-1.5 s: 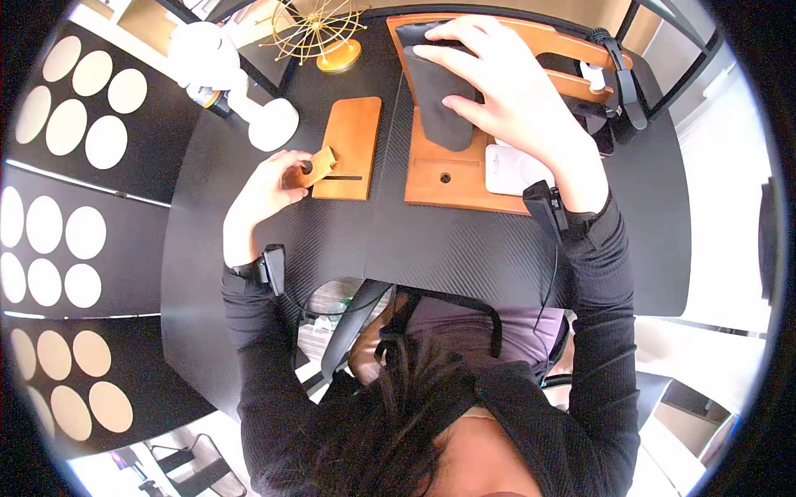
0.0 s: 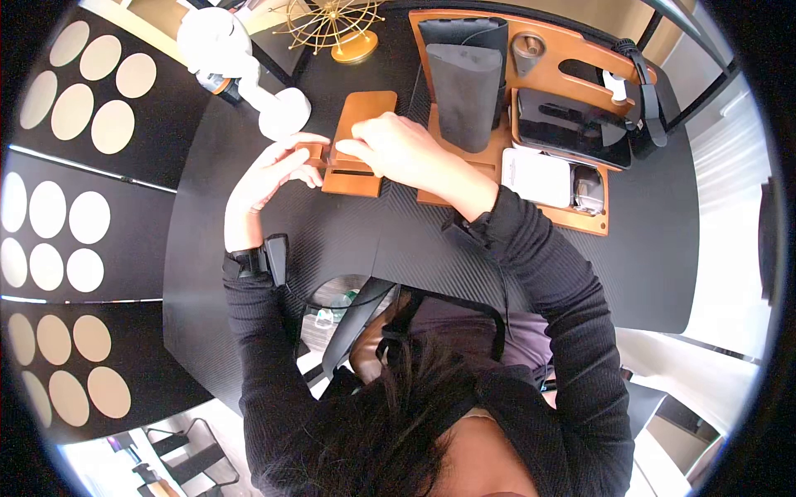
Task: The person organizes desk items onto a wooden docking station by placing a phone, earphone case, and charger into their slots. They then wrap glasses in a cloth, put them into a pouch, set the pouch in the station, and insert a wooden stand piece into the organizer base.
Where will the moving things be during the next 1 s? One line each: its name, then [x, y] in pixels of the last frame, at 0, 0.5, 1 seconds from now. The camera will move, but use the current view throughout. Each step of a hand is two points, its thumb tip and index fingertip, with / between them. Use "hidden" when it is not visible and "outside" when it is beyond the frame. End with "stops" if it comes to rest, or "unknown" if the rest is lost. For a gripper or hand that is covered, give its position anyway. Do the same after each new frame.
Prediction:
left hand: [308, 152]/[327, 140] [319, 159]/[321, 146] [328, 152]/[320, 127]
right hand: [340, 151]/[364, 151] [360, 158]/[384, 156] [356, 181]/[370, 162]

